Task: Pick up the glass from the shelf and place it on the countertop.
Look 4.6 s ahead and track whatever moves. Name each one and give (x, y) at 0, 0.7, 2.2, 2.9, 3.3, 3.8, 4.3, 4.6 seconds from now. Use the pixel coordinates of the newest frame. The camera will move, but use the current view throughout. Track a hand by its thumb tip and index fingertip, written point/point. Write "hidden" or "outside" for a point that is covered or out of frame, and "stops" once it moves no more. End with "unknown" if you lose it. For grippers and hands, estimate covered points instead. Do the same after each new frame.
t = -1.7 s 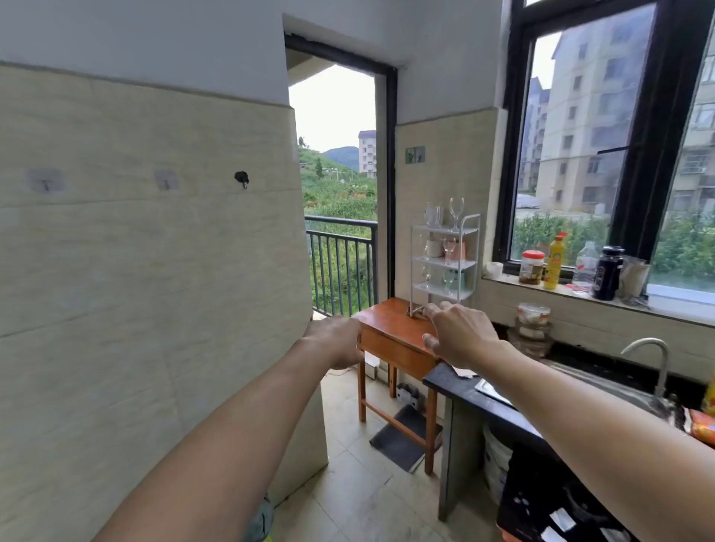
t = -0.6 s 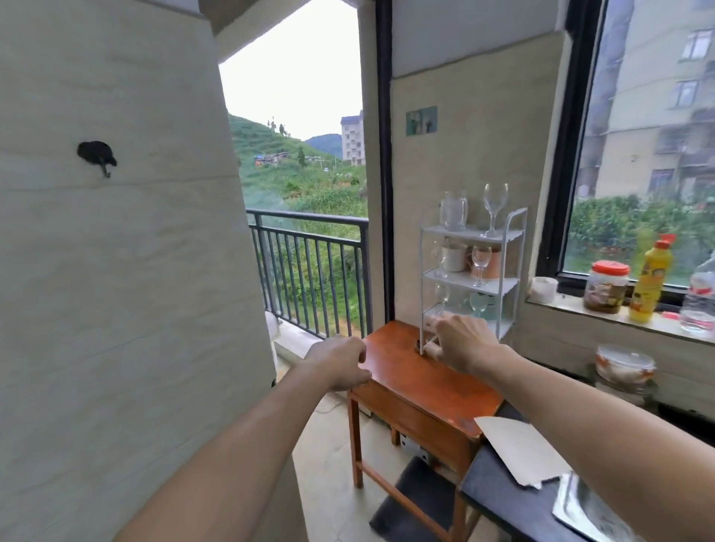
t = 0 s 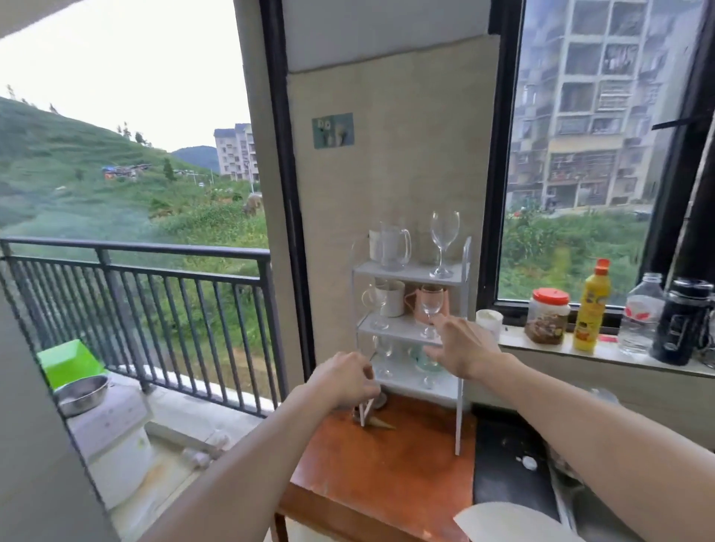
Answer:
tall smooth glass mug: (392, 247) (392, 242) (525, 513) hidden hidden hidden hidden hidden
large wine glass: (444, 240) (443, 238) (634, 531) hidden hidden hidden hidden hidden
left hand: (378, 387)/(371, 381) (396, 247)/(401, 248) (519, 463)/(489, 482) unknown
right hand: (423, 343)/(427, 319) (429, 260)/(450, 249) (596, 527)/(612, 522) unknown

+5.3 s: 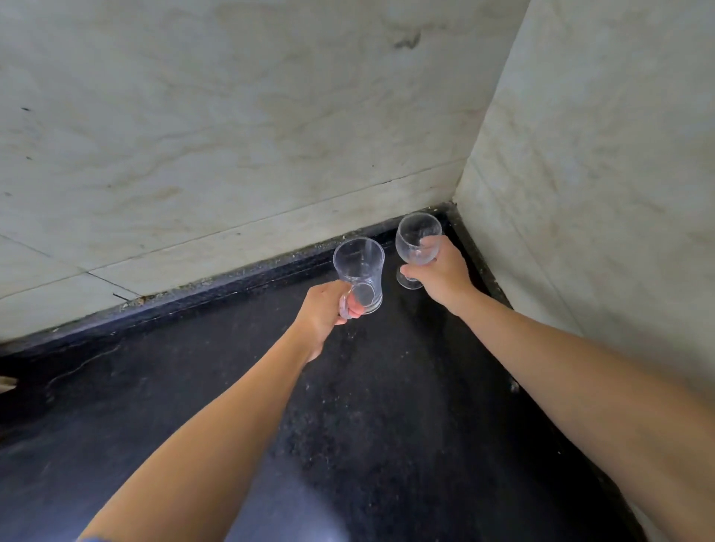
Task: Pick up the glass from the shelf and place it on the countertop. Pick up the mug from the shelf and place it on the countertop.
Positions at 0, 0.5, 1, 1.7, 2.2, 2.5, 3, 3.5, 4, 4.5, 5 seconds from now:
tall smooth glass mug: (361, 275) (367, 258) stops
left hand: (348, 294)/(357, 306) (349, 275)/(351, 283) (311, 430)/(313, 432) outside unknown
right hand: (400, 271)/(419, 245) (405, 275)/(416, 250) (411, 395)/(412, 373) outside unknown

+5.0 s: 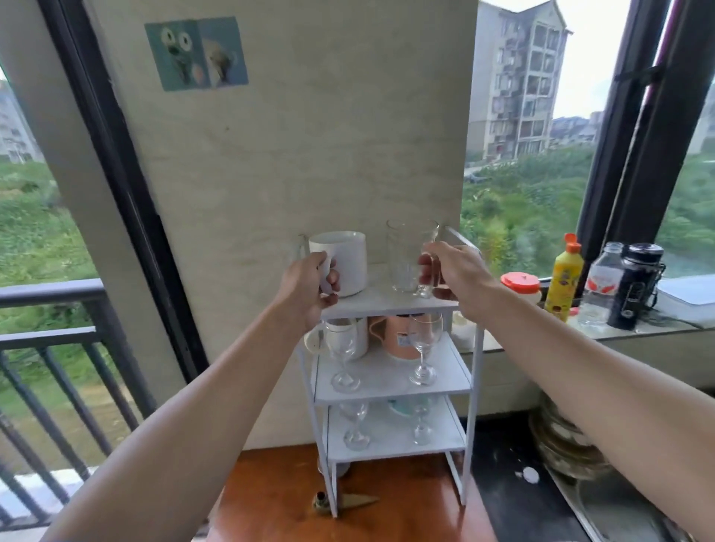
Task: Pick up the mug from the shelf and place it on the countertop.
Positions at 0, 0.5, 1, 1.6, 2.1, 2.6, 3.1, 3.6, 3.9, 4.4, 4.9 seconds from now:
white ceramic mug: (340, 263) (428, 315) outside hidden hidden hidden hidden hidden hidden hidden hidden
textured glass mug: (411, 257) (531, 376) outside hidden hidden hidden hidden hidden hidden hidden hidden
left hand: (326, 259)/(336, 265) (399, 325)/(411, 343) outside unknown
right hand: (425, 247)/(417, 262) (580, 379)/(566, 399) outside unknown

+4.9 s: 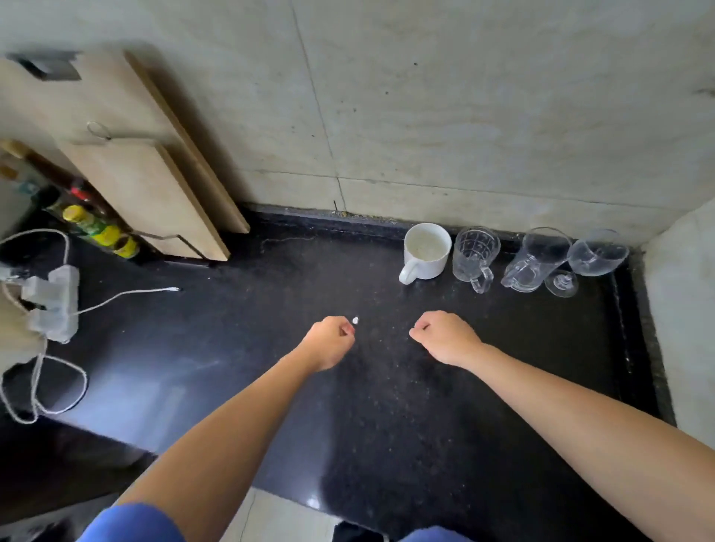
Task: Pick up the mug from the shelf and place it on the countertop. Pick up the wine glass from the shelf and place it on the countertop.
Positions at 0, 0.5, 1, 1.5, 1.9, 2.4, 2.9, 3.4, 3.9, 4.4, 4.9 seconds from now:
left hand: (347, 338)/(355, 341) outside outside unknown
right hand: (412, 329)/(417, 337) (195, 477)/(203, 454) outside outside unknown

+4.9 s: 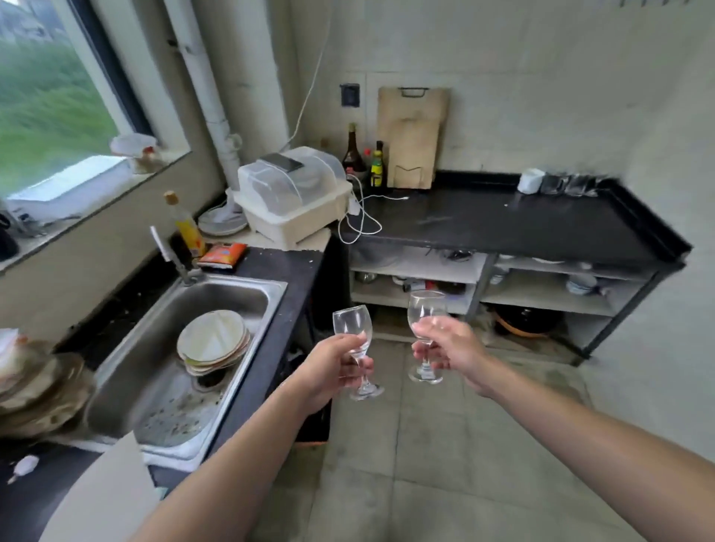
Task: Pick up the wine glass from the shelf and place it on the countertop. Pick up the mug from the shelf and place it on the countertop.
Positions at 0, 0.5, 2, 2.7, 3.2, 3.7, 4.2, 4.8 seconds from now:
small narrow wine glass: (356, 348) (466, 247) (554, 175) (538, 185) (538, 186) (538, 186) hidden hidden
small wine glass: (427, 332) (532, 247) (599, 178) (564, 184) (564, 184) (564, 184) hidden hidden
left hand: (366, 339)/(366, 348) (477, 239)/(473, 246) (563, 170)/(560, 175) (550, 184)/(538, 185) (535, 191)/(528, 193) (499, 212)/(492, 215) (466, 271)/(454, 274) (392, 450)/(379, 459)
right hand: (410, 326)/(414, 327) (518, 242)/(522, 245) (589, 176)/(595, 181) (557, 189)/(561, 188) (558, 198)/(556, 202) (523, 202)/(514, 204) (477, 250)/(463, 250) (375, 391)/(350, 397)

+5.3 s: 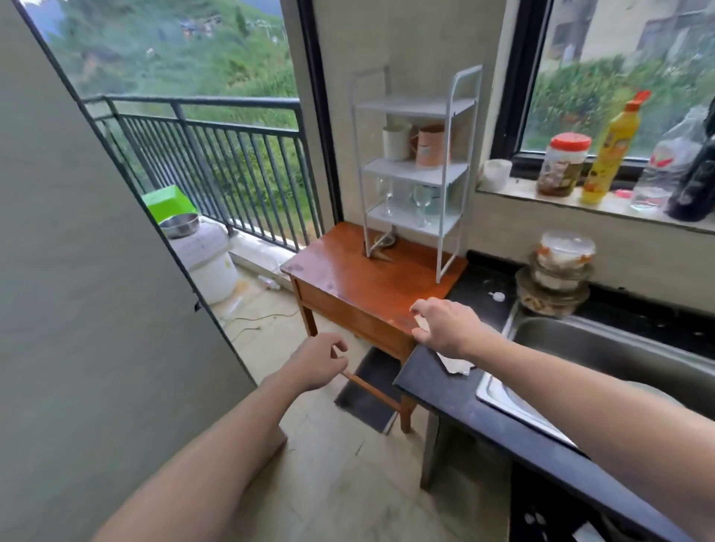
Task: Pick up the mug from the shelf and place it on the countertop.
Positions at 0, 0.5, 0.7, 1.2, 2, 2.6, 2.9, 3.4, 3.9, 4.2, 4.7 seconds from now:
cream ceramic mug: (397, 142) (397, 142) (397, 142) (397, 142) (397, 145) (401, 151) (394, 153) (399, 204) (491, 367) outside hidden
pink ceramic mug: (432, 145) (432, 145) (432, 145) (431, 149) (432, 154) (430, 153) (422, 154) (421, 222) (511, 435) outside hidden
left hand: (346, 357)/(346, 352) (321, 239)/(323, 238) (331, 214)/(334, 214) (358, 160)/(361, 157) (379, 141)/(381, 124) (387, 141)/(386, 144) (376, 144)/(378, 151) (375, 189)/(366, 193) (460, 332)/(448, 336) outside unknown
right hand: (412, 327)/(412, 311) (370, 209)/(380, 196) (368, 192)/(382, 180) (390, 147)/(407, 143) (420, 148)/(426, 147) (428, 145)/(422, 154) (420, 150)/(414, 158) (420, 212)/(407, 216) (517, 437)/(485, 440) outside unknown

